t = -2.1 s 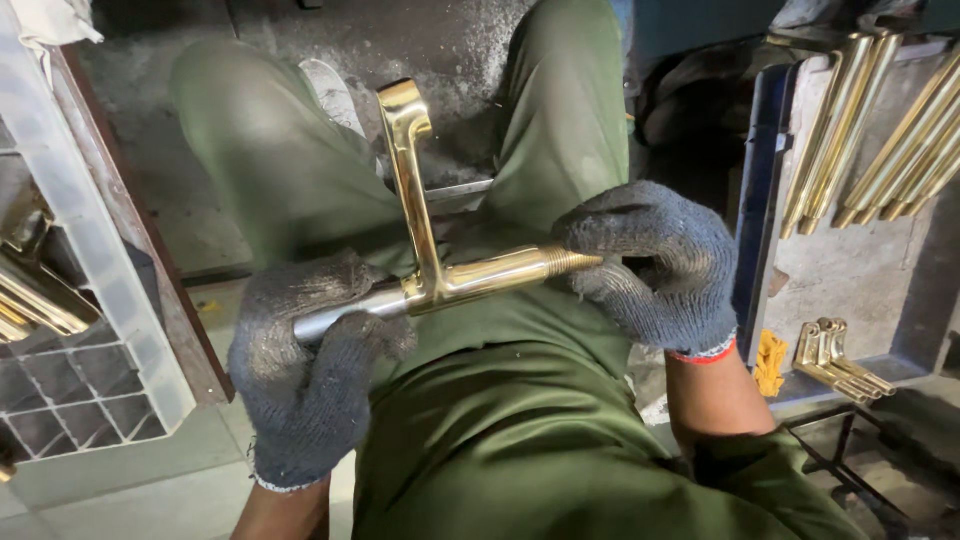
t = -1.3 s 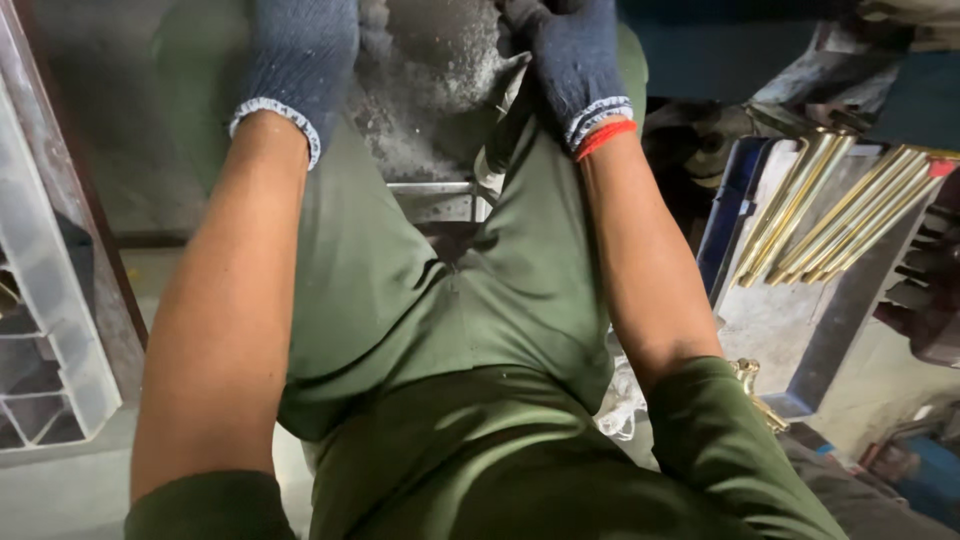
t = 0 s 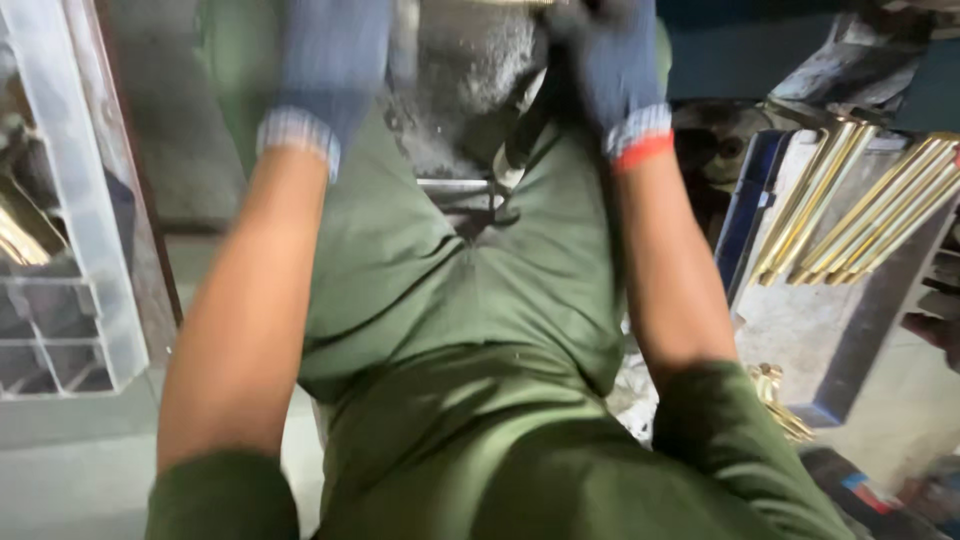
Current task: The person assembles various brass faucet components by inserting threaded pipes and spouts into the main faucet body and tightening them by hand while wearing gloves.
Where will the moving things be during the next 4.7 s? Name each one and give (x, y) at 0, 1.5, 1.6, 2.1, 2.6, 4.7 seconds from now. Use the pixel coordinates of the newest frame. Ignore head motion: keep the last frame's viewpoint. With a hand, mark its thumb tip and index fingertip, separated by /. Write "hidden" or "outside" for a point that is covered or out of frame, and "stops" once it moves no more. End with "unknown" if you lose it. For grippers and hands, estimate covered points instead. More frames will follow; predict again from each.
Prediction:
left hand: outside (396, 27)/(393, 4) (396, 29)/(393, 6) (392, 34)/(392, 6) (389, 17)/outside (382, 48)/(382, 48)

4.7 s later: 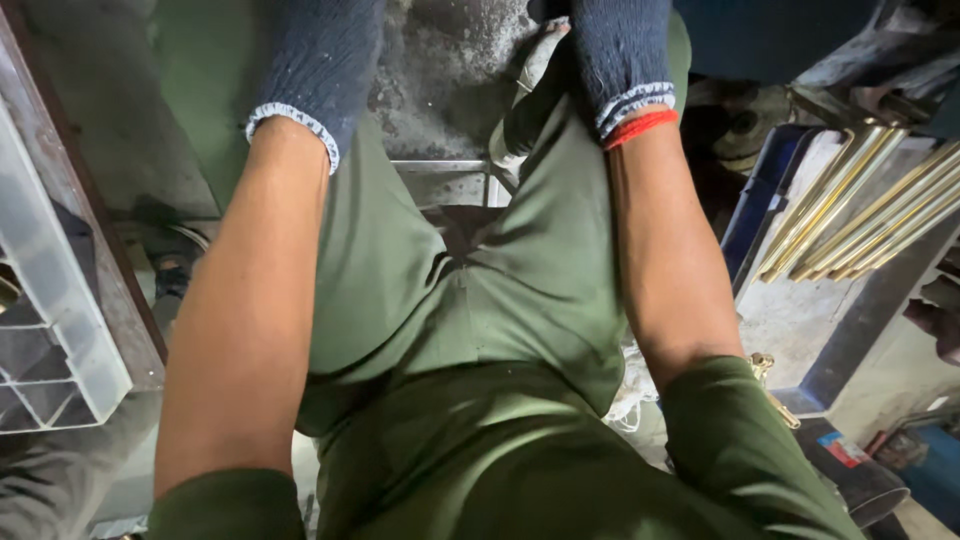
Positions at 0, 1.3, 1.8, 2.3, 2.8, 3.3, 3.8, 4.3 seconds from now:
brass faucet body with threaded end: hidden hidden hidden (424, 39) (467, 298) (490, 330) (491, 336) (485, 330)
short steel rod: hidden hidden hidden hidden (431, 350) (451, 386) (455, 393) (452, 385)
left hand: (360, 32)/(361, 31) (353, 8)/(356, 5) (357, 17)/(352, 5) (349, 31)/(347, 7) (439, 376)/(449, 349) (471, 402)/(454, 343) (477, 410)/(458, 355) (477, 408)/(458, 351)

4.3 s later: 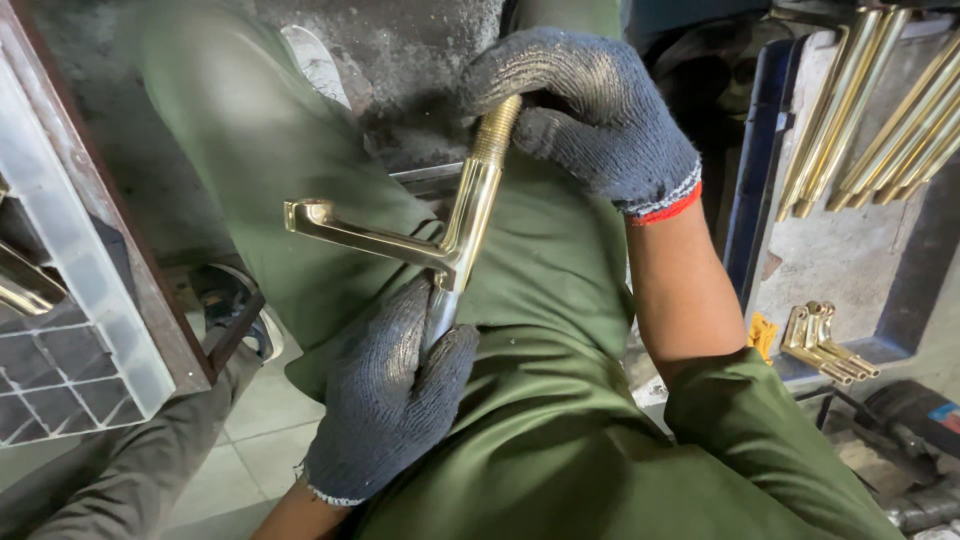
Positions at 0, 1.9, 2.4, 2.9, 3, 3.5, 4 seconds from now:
brass faucet body with threaded end: (458, 247) (318, 164) (386, 153) (356, 146) (359, 144) (406, 154) (448, 188)
short steel rod: (439, 315) hidden (328, 177) (302, 177) (307, 173) (353, 180) (393, 216)
left hand: (468, 335)/(441, 281) (321, 183)/(310, 176) (296, 153)/(326, 162) (273, 155)/(303, 170) (276, 152)/(312, 159) (327, 161)/(348, 159) (386, 219)/(387, 193)
right hand: (506, 128)/(491, 97) (758, 246)/(771, 270) (721, 87)/(705, 38) outside outside (811, 216)/(817, 236) (677, 160)/(660, 133)

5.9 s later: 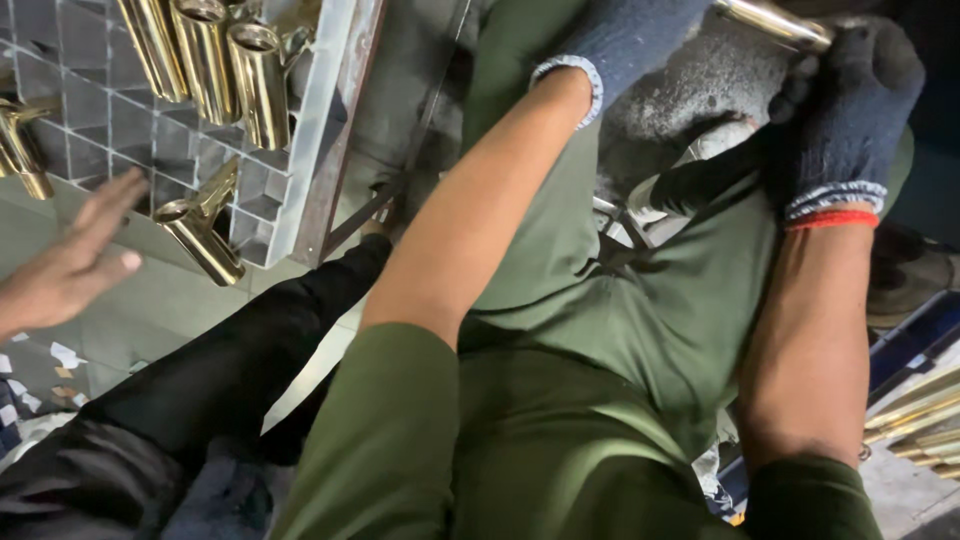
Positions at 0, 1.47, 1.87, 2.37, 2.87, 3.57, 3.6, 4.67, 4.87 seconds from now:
brass faucet body with threaded end: (768, 21) (742, 64) (663, 216) hidden hidden (716, 22) (717, 24) (610, 245) (615, 264)
short steel rod: hidden hidden (582, 209) hidden hidden outside outside (525, 239) (531, 267)
right hand: (859, 31)/(852, 37) (812, 125)/(820, 98) (770, 246)/(778, 205) (819, 74)/(775, 95) (821, 90)/(794, 101) (818, 42)/(777, 73) (813, 46)/(774, 76) (720, 281)/(720, 240) (726, 299)/(728, 255)

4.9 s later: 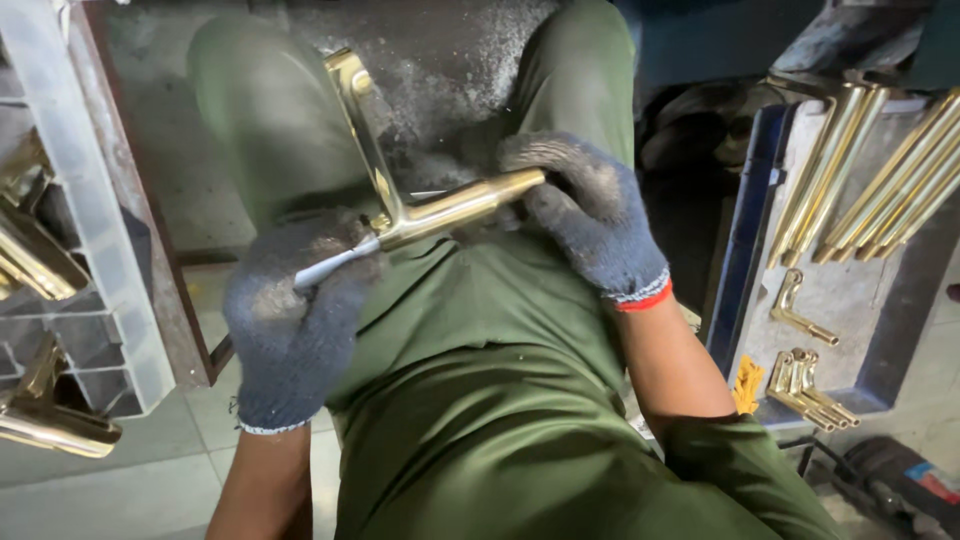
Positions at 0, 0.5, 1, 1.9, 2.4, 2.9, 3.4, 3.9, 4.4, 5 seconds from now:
brass faucet body with threaded end: (415, 219) (407, 242) (419, 236) outside (427, 197) (395, 242) (455, 2) outside outside outside
short steel rod: (336, 262) (324, 293) (339, 277) (343, 253) (345, 240) (310, 289) (206, 178) (230, 237) (249, 284) hidden
left hand: (361, 261)/(356, 252) (357, 289)/(346, 268) (371, 276)/(354, 256) outside (372, 242)/(349, 220) (345, 287)/(330, 263) (185, 203)/(209, 176) (431, 104)/(436, 99) (232, 285)/(205, 231) outside
right hand: (532, 197)/(511, 160) (535, 204)/(524, 166) (542, 204)/(525, 168) outside (536, 185)/(529, 152) (523, 212)/(514, 173) outside outside outside outside

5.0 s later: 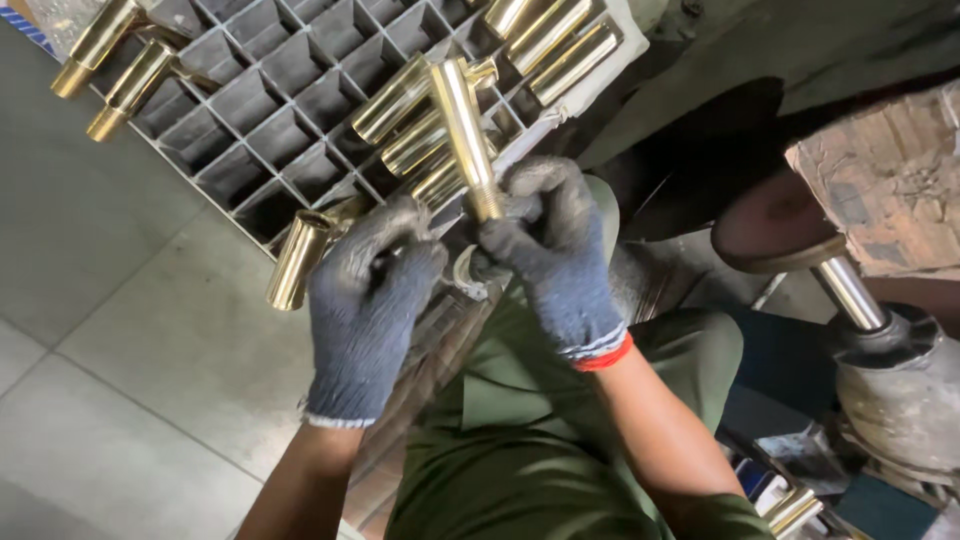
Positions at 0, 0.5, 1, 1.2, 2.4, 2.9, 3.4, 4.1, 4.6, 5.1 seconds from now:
brass faucet body with threaded end: (462, 127) (378, 185) (164, 68) (166, 89) (189, 156) stops
short steel rod: hidden hidden hidden hidden hidden (523, 367) (619, 405) (658, 474) hidden hidden
brass faucet body with threaded end: (139, 78) (139, 78) (139, 78) (139, 78) (145, 60) (529, 196) (679, 361) (711, 444) (725, 443) (698, 422)
left hand: (430, 257)/(426, 225) (456, 253)/(449, 240) (166, 152)/(142, 112) (167, 166)/(136, 142) (99, 110)/(93, 84) (524, 271)/(534, 246) (645, 367)/(634, 395) (669, 443)/(666, 482) (686, 436)/(675, 484) (659, 435)/(653, 479)
right hand: (486, 231)/(515, 193) (450, 271)/(477, 215) (593, 305)/(614, 267) (616, 328)/(637, 298) (595, 326)/(607, 297) (601, 351)/(616, 316) (704, 421)/(719, 403) (737, 444)/(740, 426) (710, 445)/(711, 430) (685, 487)/(671, 434)

